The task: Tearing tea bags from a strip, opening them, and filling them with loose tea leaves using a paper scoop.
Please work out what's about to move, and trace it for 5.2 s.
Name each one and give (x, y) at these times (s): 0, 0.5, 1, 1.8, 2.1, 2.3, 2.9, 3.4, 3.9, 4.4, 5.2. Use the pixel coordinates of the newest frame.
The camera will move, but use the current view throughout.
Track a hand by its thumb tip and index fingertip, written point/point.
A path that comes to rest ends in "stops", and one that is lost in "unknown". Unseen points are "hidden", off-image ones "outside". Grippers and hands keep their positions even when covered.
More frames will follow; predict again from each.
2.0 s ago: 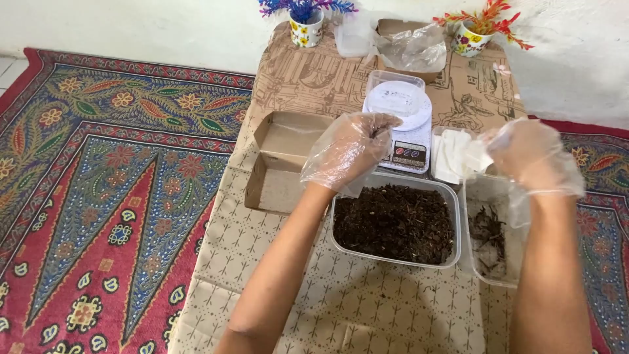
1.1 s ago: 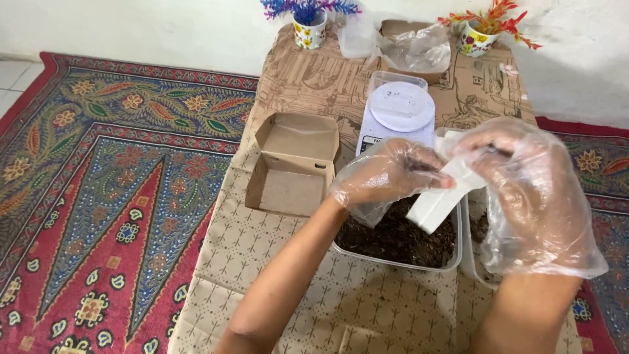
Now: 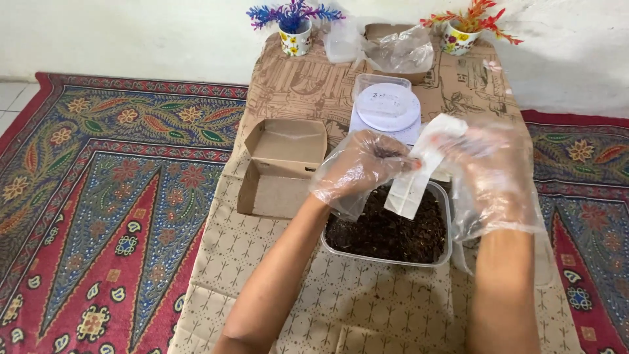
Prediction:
white paper tea bag: (424, 165) (419, 142) (387, 107) (394, 109) (404, 117) (413, 120) (418, 125) (418, 125) (411, 126) (409, 134) (409, 140)
left hand: (420, 164)/(414, 168) (408, 147)/(408, 140) (379, 116)/(383, 121) (386, 132)/(388, 128) (387, 130)/(397, 121) (390, 135)/(397, 124) (401, 139)/(405, 126) (414, 143)/(416, 128) (406, 140)/(402, 120) (399, 125)/(389, 119) (398, 138)/(401, 126)
right hand: (433, 145)/(440, 138) (396, 155)/(408, 178) (418, 159)/(409, 152) (404, 135)/(420, 109) (407, 136)/(422, 121) (418, 131)/(432, 122) (421, 122)/(436, 125) (424, 121)/(440, 124) (404, 126)/(437, 126) (397, 167)/(390, 140) (417, 139)/(418, 128)

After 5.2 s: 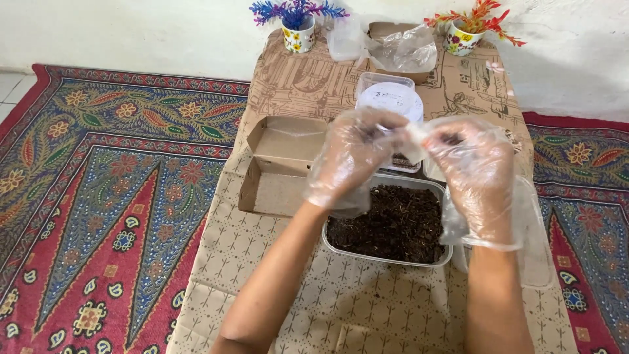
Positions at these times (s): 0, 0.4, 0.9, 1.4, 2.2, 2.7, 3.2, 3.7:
white paper tea bag: (414, 142) (416, 139) (420, 142) stops
left hand: (403, 139)/(407, 127) (416, 136)/(416, 121) (415, 144)/(419, 135) (420, 144)/(422, 134) (422, 144)/(419, 139) (423, 147)/(422, 138) (425, 153)/(425, 136) (423, 148)/(421, 141)
right hand: (422, 141)/(423, 130) (421, 131)/(422, 126) (423, 136)/(425, 127) (435, 147)/(436, 136) (434, 144)/(434, 140) (430, 145)/(433, 140) (438, 149)/(441, 144) (431, 148)/(428, 139)

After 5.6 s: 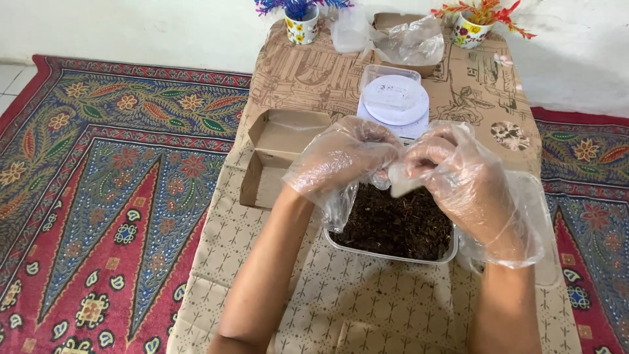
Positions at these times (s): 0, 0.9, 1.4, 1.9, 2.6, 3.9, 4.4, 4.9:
white paper tea bag: (404, 177) (403, 158) (413, 149) (424, 140) (427, 136) (441, 133) (442, 135) (437, 127)
left hand: (403, 152)/(399, 165) (403, 145)/(410, 146) (414, 146)/(417, 143) (418, 135)/(423, 129) (416, 134)/(423, 117) (421, 142)/(425, 143) (413, 135)/(424, 131) (415, 129)/(427, 125)
right hand: (409, 168)/(410, 155) (417, 141)/(418, 145) (424, 141)/(429, 134) (417, 148)/(423, 140) (423, 146)/(428, 124) (437, 132)/(457, 126) (440, 138)/(468, 120) (431, 134)/(449, 130)

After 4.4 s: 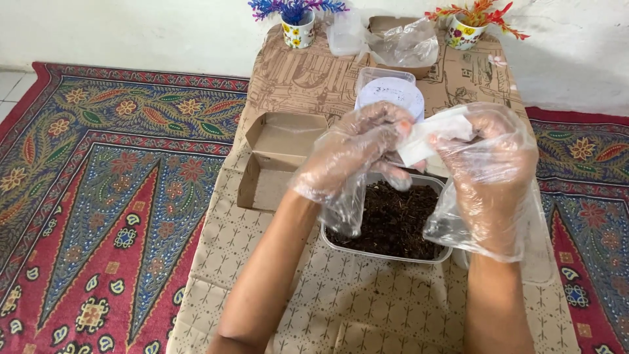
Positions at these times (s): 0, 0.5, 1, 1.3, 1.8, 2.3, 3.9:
white paper tea bag: (433, 136) (429, 127) (417, 118) (420, 121) (422, 131) (421, 125) (390, 100)
left hand: (405, 136)/(416, 131) (408, 130)/(420, 126) (393, 129)/(398, 114) (389, 153)/(400, 121) (409, 127)/(411, 118) (408, 128)/(412, 114) (369, 116)/(376, 108)
right hand: (432, 138)/(458, 121) (423, 134)/(441, 130) (458, 127)/(466, 128) (430, 153)/(474, 109) (412, 149)/(448, 123) (419, 143)/(439, 131) (386, 170)/(375, 157)

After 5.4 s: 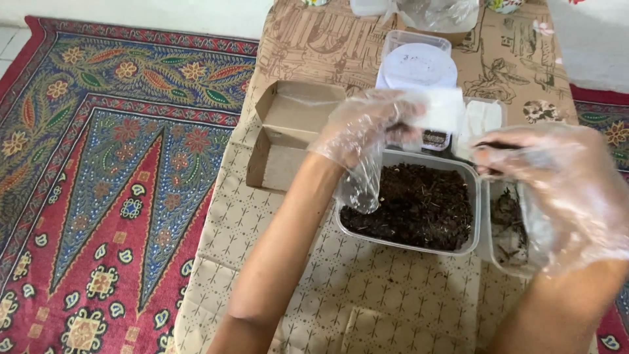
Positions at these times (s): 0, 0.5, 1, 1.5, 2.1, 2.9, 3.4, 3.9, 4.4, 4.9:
white paper tea bag: (434, 108) (459, 141) (461, 147) (436, 133) (391, 98) (396, 93) (391, 95) (421, 143) (430, 161) (434, 162)
pinch of dark tea leaves: (497, 147) (511, 151) (511, 155) (450, 139) (393, 103) (405, 99) (399, 100) hidden hidden hidden
pinch of dark tea leaves: hidden hidden hidden hidden hidden hidden hidden (489, 142) (472, 154) (474, 155)
left hand: (417, 110)/(421, 109) (439, 133)/(440, 139) (443, 144)/(443, 143) (422, 139)/(429, 134) (371, 104)/(392, 98) (383, 94)/(390, 94) (373, 95)/(379, 95) (406, 137)/(416, 138) (405, 169)/(417, 160) (410, 146)/(419, 157)
right hand: (493, 171)/(484, 135) (497, 169)/(503, 140) (498, 169)/(497, 147) (493, 174)/(480, 158) (385, 168)/(376, 168) (373, 188)/(370, 202) (386, 184)/(386, 189) (472, 157)/(474, 135) (462, 160)/(460, 140) (477, 160)/(464, 143)

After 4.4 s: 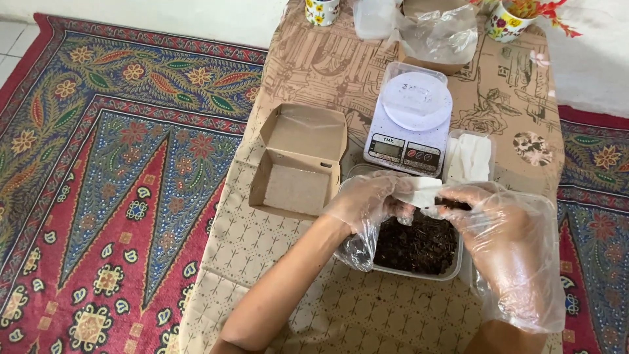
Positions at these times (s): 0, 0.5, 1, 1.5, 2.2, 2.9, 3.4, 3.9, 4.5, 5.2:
white paper tea bag: (421, 192) (423, 197) (422, 189) (424, 186) (437, 200) (409, 220) (396, 201) (407, 202) (426, 190) (432, 178)
left hand: (397, 197)/(409, 190) (401, 181)/(410, 191) (410, 180)/(414, 182) (405, 179)/(410, 181) (409, 202)/(415, 202) (382, 211)/(402, 180) (387, 221)/(404, 190) (397, 198)/(403, 196) (420, 193)/(419, 194) (437, 200)/(441, 182)
right hand: (445, 207)/(444, 190) (458, 208)/(447, 193) (452, 211)/(454, 206) (456, 216)/(455, 174) (445, 207)/(453, 189) (431, 199)/(414, 205) (410, 199)/(408, 192) (427, 221)/(426, 195) (423, 213)/(443, 184) (432, 190)/(447, 179)

